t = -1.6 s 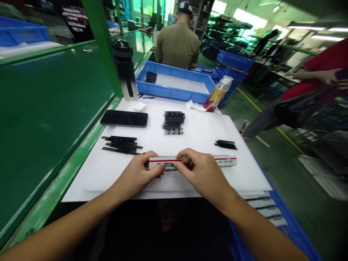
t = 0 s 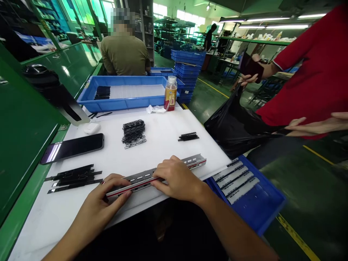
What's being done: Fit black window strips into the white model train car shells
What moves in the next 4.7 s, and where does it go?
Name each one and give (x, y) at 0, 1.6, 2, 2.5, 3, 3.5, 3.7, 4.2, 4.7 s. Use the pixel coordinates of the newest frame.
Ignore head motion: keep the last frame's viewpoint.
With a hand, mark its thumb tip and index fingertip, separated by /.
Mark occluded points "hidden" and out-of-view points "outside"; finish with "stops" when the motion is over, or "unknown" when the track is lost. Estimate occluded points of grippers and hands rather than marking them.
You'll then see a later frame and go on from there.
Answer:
white train car shell with red stripe: (157, 178) (159, 170) (163, 170) (160, 166) (159, 166) (163, 167) stops
black window frame strip: (140, 188) hidden (137, 182) (133, 175) hidden hidden hidden hidden hidden
right hand: (152, 183)/(157, 183) (149, 173)/(152, 170) (149, 174)/(154, 172) (146, 177)/(141, 170) (145, 177)/(137, 169) (148, 169)/(140, 164) (149, 179)/(144, 165) (148, 180)/(147, 166) (148, 180)/(146, 166)

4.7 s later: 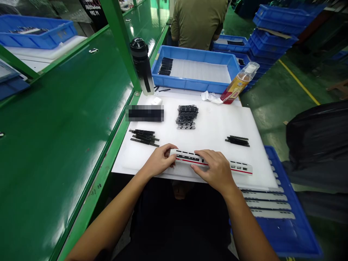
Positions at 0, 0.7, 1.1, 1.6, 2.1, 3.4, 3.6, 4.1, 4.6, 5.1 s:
white train car shell with red stripe: (210, 161) (207, 162) (209, 163) (209, 163) (208, 162) (197, 163) (194, 165) (193, 165) (192, 163) (197, 159)
dark window pane strip: hidden hidden hidden (241, 141) (184, 159) hidden hidden hidden hidden hidden
dark window pane strip: hidden hidden hidden hidden hidden hidden hidden hidden (139, 131) (185, 151)
right hand: (194, 163)/(195, 152) (218, 149)/(215, 145) (239, 143)/(236, 139) (238, 142)/(236, 141) (194, 160)/(192, 162) (192, 144)/(190, 142) (162, 139)/(160, 141) (142, 140)/(144, 142) (144, 132)/(146, 135) (193, 150)/(195, 152)

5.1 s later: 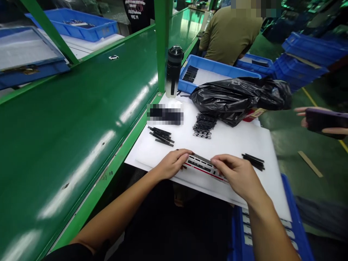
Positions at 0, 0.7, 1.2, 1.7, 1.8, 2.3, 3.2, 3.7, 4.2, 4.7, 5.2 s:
white train car shell with red stripe: (214, 169) (221, 175) (221, 177) (221, 179) (221, 179) (222, 181) (223, 181) (224, 182) (219, 179) (218, 173) (223, 173)
dark window pane strip: (202, 158) (199, 166) (197, 169) (201, 175) (201, 175) (200, 176) (200, 178) hidden hidden hidden hidden
dark window pane strip: hidden hidden hidden hidden hidden hidden hidden hidden hidden (258, 153) (197, 164)
left hand: (188, 154)/(195, 155) (192, 161)/(194, 156) (192, 166)/(194, 159) (194, 171)/(195, 163) (194, 171)/(194, 163) (196, 175)/(196, 165) (186, 173)/(199, 166) (188, 172)/(201, 164) (191, 162)/(193, 154) (190, 160)/(192, 157) (189, 156)/(193, 157)
right hand: (212, 159)/(211, 162) (205, 167)/(208, 166) (204, 171)/(204, 164) (210, 178)/(206, 165) (210, 178)/(205, 166) (204, 177)/(207, 169) (211, 181)/(207, 168) (211, 180)/(210, 171) (241, 160)/(240, 157) (264, 156)/(264, 158) (206, 170)/(203, 170)

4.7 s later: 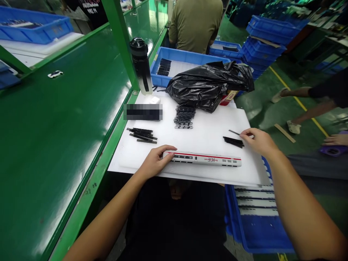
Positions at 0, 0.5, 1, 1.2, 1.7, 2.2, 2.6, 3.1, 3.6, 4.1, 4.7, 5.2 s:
white train car shell with red stripe: (201, 159) (205, 159) (204, 160) (205, 160) (204, 160) (204, 160) (205, 162) (205, 161) (205, 164) (206, 161) (206, 158) (209, 163)
dark window pane strip: (235, 133) (179, 155) (179, 158) (179, 157) (179, 158) (182, 160) (183, 162) (182, 161) hidden hidden hidden hidden
left hand: (173, 153)/(176, 150) (171, 149)/(177, 150) (173, 155)/(177, 150) (171, 151)/(177, 150) (173, 154)/(178, 151) (174, 157)/(179, 152) (175, 161)/(181, 155) (172, 161)/(182, 155) (171, 154)/(180, 148) (173, 161)/(180, 152) (175, 163)/(178, 152) (179, 168)/(182, 160)
right hand: (241, 135)/(241, 137) (189, 159)/(186, 160) (188, 158)/(184, 160) (189, 158)/(186, 159) (186, 157)/(188, 156) (189, 158)/(190, 155) (192, 161)/(194, 162) (194, 161)/(193, 164) (188, 166)/(187, 155) (189, 163)/(186, 153) (194, 161)/(192, 153) (194, 165)/(191, 160)

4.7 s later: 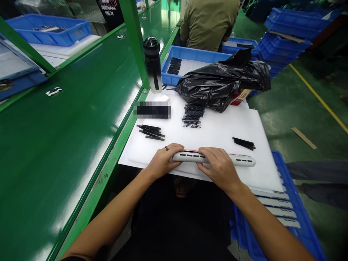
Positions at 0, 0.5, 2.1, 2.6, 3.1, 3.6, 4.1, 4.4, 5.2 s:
white train car shell with red stripe: (214, 158) (217, 164) hidden (15, 195) stops
white train car shell with red stripe: hidden hidden outside (268, 209) (203, 151) (198, 153) stops
black window frame strip: hidden hidden hidden hidden hidden (194, 124) (176, 150) stops
left hand: (181, 161)/(185, 150) (186, 165)/(189, 158) unknown
right hand: (201, 159)/(199, 152) (200, 164)/(198, 159) (315, 235)/(309, 231) (236, 191)/(231, 172) unknown

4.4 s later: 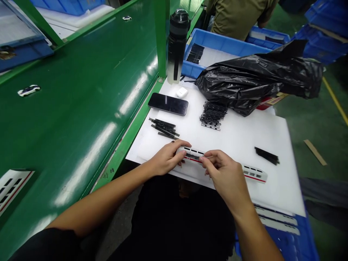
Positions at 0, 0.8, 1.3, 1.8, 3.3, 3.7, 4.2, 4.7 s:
left hand: (187, 151)/(191, 147) (190, 155)/(190, 148) (189, 162)/(190, 153) (189, 157)/(190, 147) (188, 157)/(190, 151) (188, 156)/(187, 155) (190, 157)/(188, 157) (192, 151)/(189, 153)
right hand: (201, 157)/(203, 158) (199, 161)/(202, 163) (197, 162)/(199, 155) (204, 165)/(204, 156) (203, 158)/(204, 158) (200, 157)/(205, 156) (203, 159)/(204, 157) (198, 162)/(194, 156)

